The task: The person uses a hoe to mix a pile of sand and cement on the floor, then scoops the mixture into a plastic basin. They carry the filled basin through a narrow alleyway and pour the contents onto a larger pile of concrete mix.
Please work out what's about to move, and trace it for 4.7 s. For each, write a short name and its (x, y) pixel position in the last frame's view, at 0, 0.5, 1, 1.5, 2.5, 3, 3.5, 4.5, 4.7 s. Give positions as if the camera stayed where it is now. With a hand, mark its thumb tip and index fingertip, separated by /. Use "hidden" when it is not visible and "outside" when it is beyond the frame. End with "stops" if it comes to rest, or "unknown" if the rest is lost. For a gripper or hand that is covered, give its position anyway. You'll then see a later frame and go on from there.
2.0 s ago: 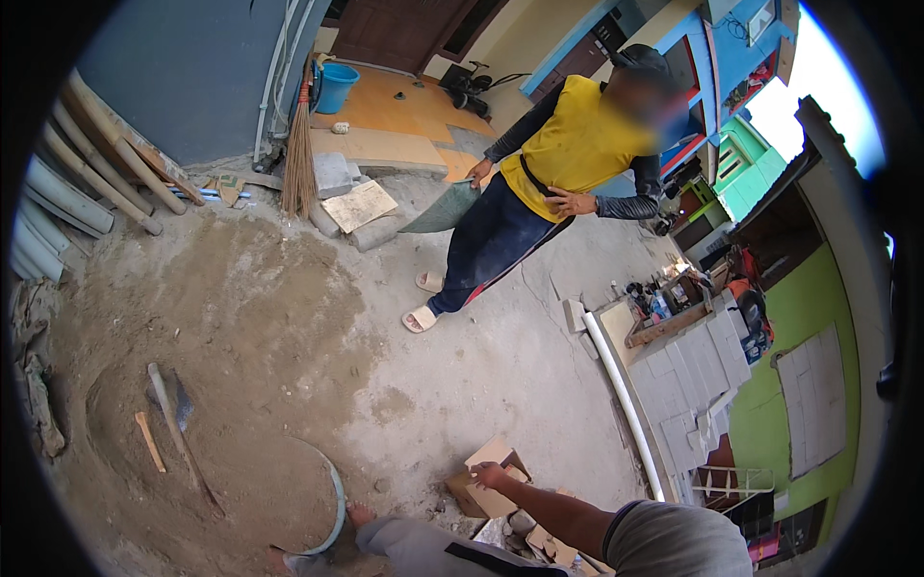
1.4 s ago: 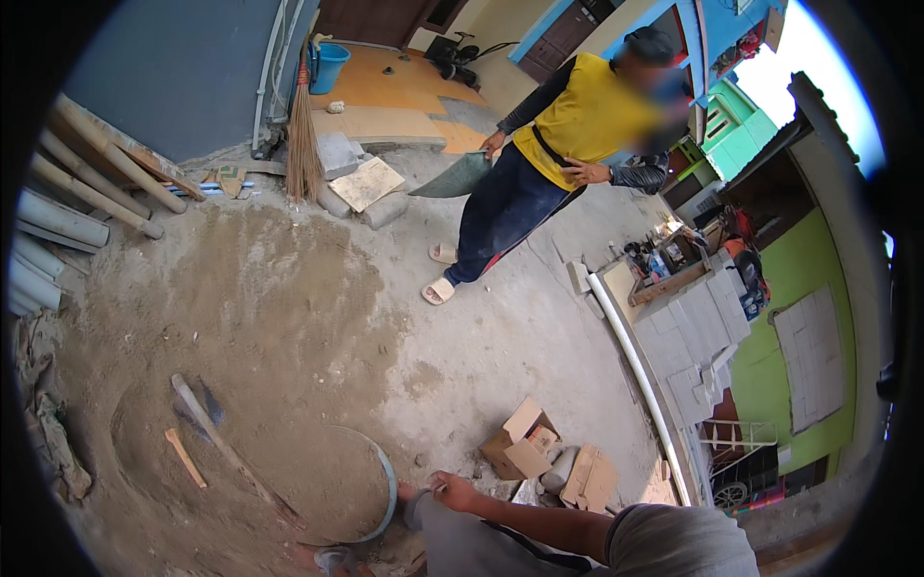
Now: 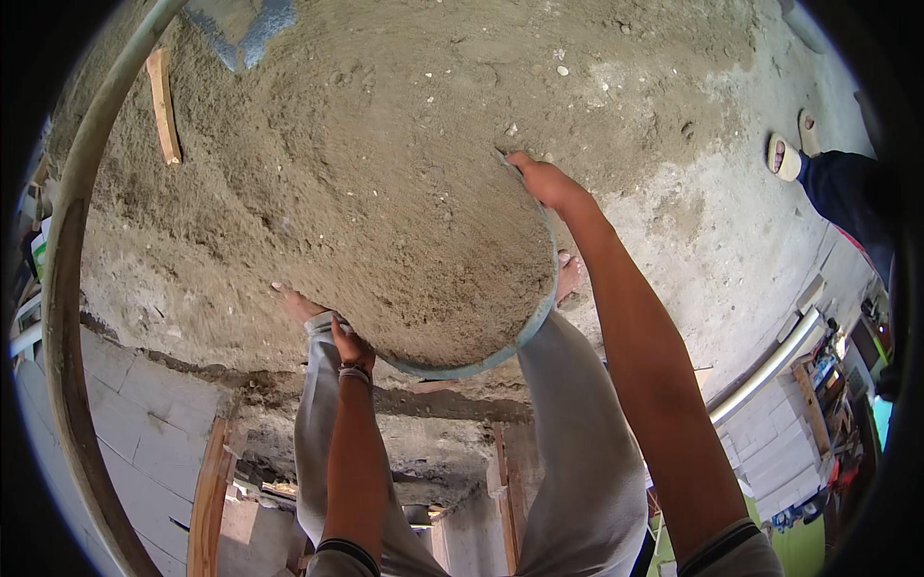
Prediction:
green plastic scoop basin: (453, 268) (455, 276) (444, 305) (518, 418) outside (798, 549) (803, 515) (772, 500) (756, 504)
left hand: (332, 316)/(352, 318) (328, 305)/(344, 299) (328, 341)/(323, 327) (314, 439)/(319, 379) unknown
right hand: (509, 157)/(515, 174) (510, 151)/(519, 171) (539, 221)/(538, 251) (683, 377)/(649, 359) (764, 574)/(744, 546) outside/(735, 550) (727, 562)/(727, 531) (723, 540)/(724, 518) (711, 539)/(714, 519)

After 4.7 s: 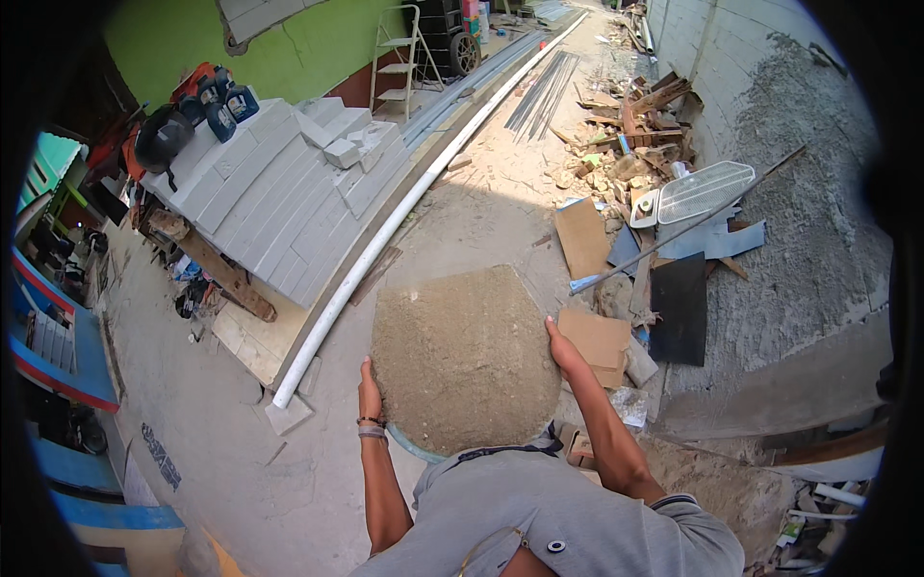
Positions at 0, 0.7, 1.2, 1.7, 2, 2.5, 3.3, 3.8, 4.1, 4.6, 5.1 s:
green plastic scoop basin: (465, 364) (485, 185) (510, 120) (534, 86) (543, 71) (553, 52) (565, 32) (570, 26) (575, 23) (582, 18) (586, 14)
left hand: (366, 365)/(387, 371) (425, 155)/(431, 174) (468, 96)/(469, 109) (499, 67)/(498, 79) (511, 56)/(511, 67) (527, 41)/(527, 49) (545, 24)/(545, 29) (555, 19)/(554, 24) (560, 16)/(560, 21) (569, 12)/(568, 15) (575, 6)/(573, 11)
right hand: (549, 325)/(535, 340) (550, 176)/(542, 190) (561, 122)/(554, 134) (576, 85)/(573, 96) (578, 71)/(576, 82) (581, 52)/(578, 61) (587, 34)/(586, 41) (591, 27)/(588, 32) (595, 25)/(593, 29) (600, 20)/(598, 24) (603, 16)/(601, 20)

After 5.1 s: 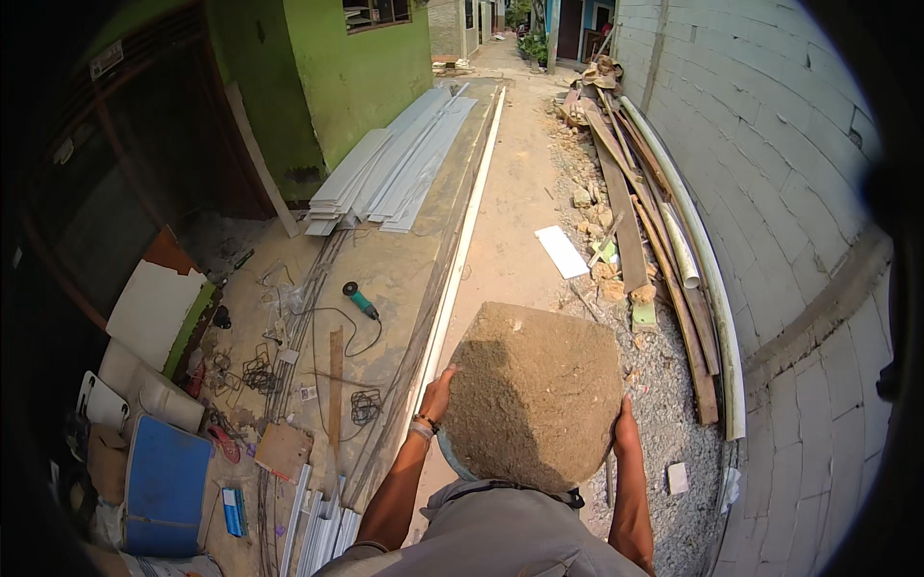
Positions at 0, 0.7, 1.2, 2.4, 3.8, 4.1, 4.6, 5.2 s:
green plastic scoop basin: (531, 397) (524, 195) (522, 139) (530, 91) (526, 66) (523, 63) (508, 55) (478, 51)
left hand: (454, 368)/(451, 367) (470, 176)/(474, 194) (484, 123)/(488, 136) (507, 83)/(506, 92) (510, 62)/(511, 67) (509, 58)/(508, 63) (496, 52)/(497, 57) (469, 49)/(469, 54)
right hand: (628, 395)/(608, 396) (578, 192)/(571, 207) (564, 138)/(560, 150) (555, 87)/(553, 95) (544, 65)/(542, 70) (540, 61)/(538, 66) (521, 53)/(520, 57) (485, 47)/(484, 52)

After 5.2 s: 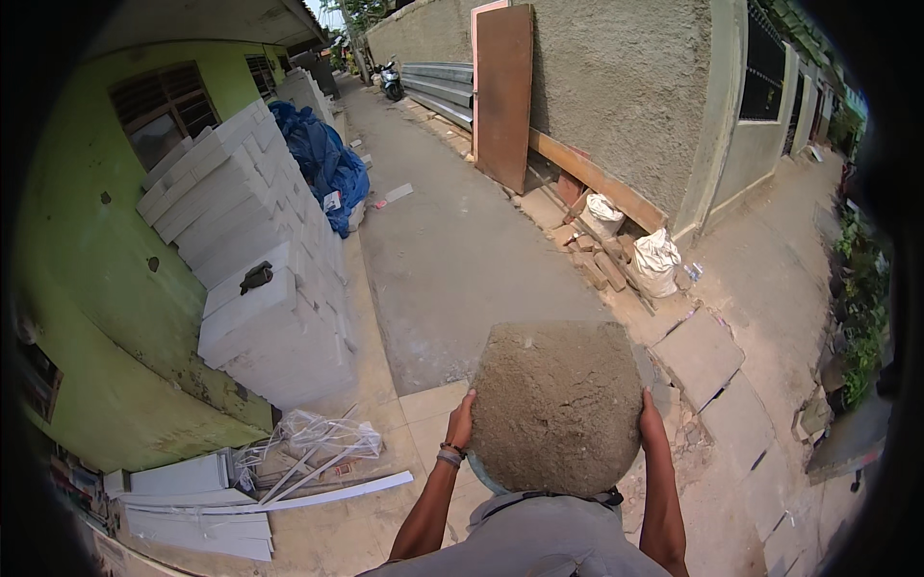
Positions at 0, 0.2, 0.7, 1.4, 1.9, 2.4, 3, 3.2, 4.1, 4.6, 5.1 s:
green plastic scoop basin: (556, 408) (533, 348) (492, 237) (464, 151) (444, 125) (424, 109) (408, 97) (402, 95) (382, 89) (376, 88) (370, 84)
left hand: (469, 393)/(478, 400) (450, 351)/(460, 361) (430, 238)/(437, 255) (426, 150)/(429, 163) (414, 124)/(418, 132) (399, 111)/(402, 118) (388, 97)/(391, 104) (383, 95)/(386, 101) (367, 88)/(369, 93) (361, 88)/(363, 92) (358, 85)/(360, 89)
right hand: (648, 387)/(628, 396) (610, 313)/(599, 331) (543, 208)/(536, 227) (497, 134)/(494, 146) (474, 112)/(473, 123) (446, 98)/(448, 106) (425, 88)/(428, 94) (418, 87)/(420, 92) (396, 82)/(397, 87) (389, 82)/(389, 86) (382, 78)/(383, 83)

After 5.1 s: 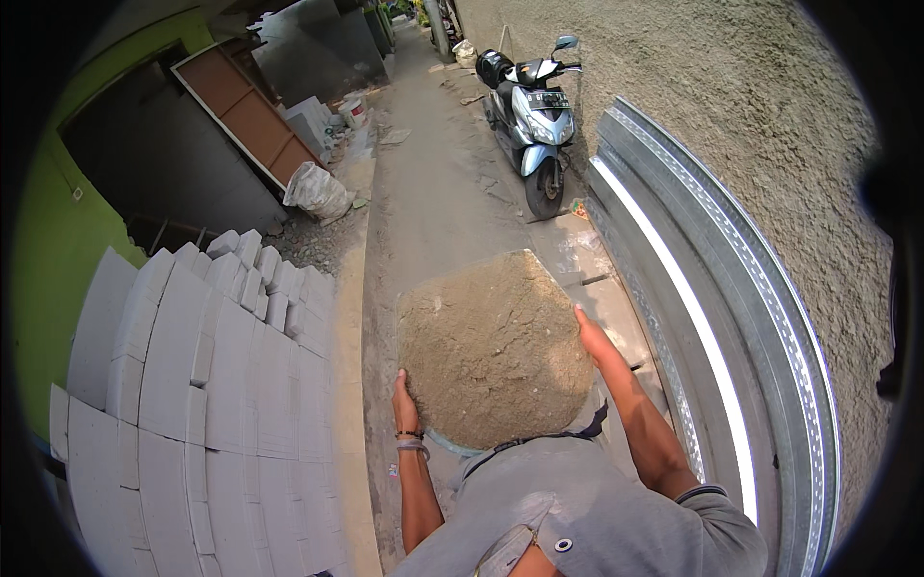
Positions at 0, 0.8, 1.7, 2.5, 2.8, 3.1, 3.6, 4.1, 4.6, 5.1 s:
green plastic scoop basin: (492, 352) (452, 157) (426, 95) (420, 70) (412, 65) (403, 63) (388, 60) (368, 64) (348, 71) (335, 81)
left hand: (399, 368)/(414, 367) (397, 156)/(406, 169) (393, 96)/(398, 105) (398, 69)/(399, 75) (392, 63)/(393, 69) (385, 61)/(386, 68) (372, 61)/(372, 66) (355, 65)/(356, 71) (335, 72)/(341, 75) (325, 83)/(330, 88)
right hand: (577, 303)/(568, 317) (500, 135)/(497, 151) (455, 79)/(456, 91) (445, 61)/(445, 68) (434, 57)/(434, 63) (424, 55)/(423, 60) (404, 53)/(402, 57) (380, 57)/(379, 61) (356, 65)/(357, 70) (337, 76)/(341, 79)

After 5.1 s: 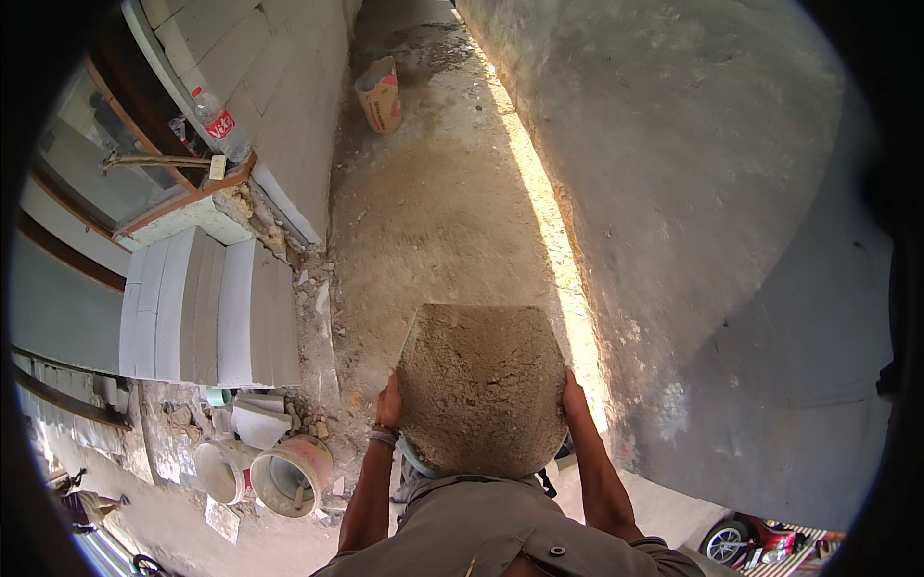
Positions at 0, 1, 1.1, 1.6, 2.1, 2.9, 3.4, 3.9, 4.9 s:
green plastic scoop basin: (481, 391) (505, 352) (510, 340) (580, 407) (570, 470) (421, 507) (321, 539) (247, 539) (177, 529)
left hand: (391, 366)/(400, 382) (428, 313)/(431, 324) (422, 312)/(417, 314) (360, 547)/(364, 550) (379, 534)/(383, 530) outside outside outside outside
right hand: (568, 369)/(556, 382) (581, 351)/(573, 361) (576, 345)/(569, 355) (591, 413)/(596, 417) (575, 485)/(577, 486) (428, 514)/(434, 509) (325, 546)/(333, 542) (255, 548)/(263, 535) (178, 534)/(183, 528)

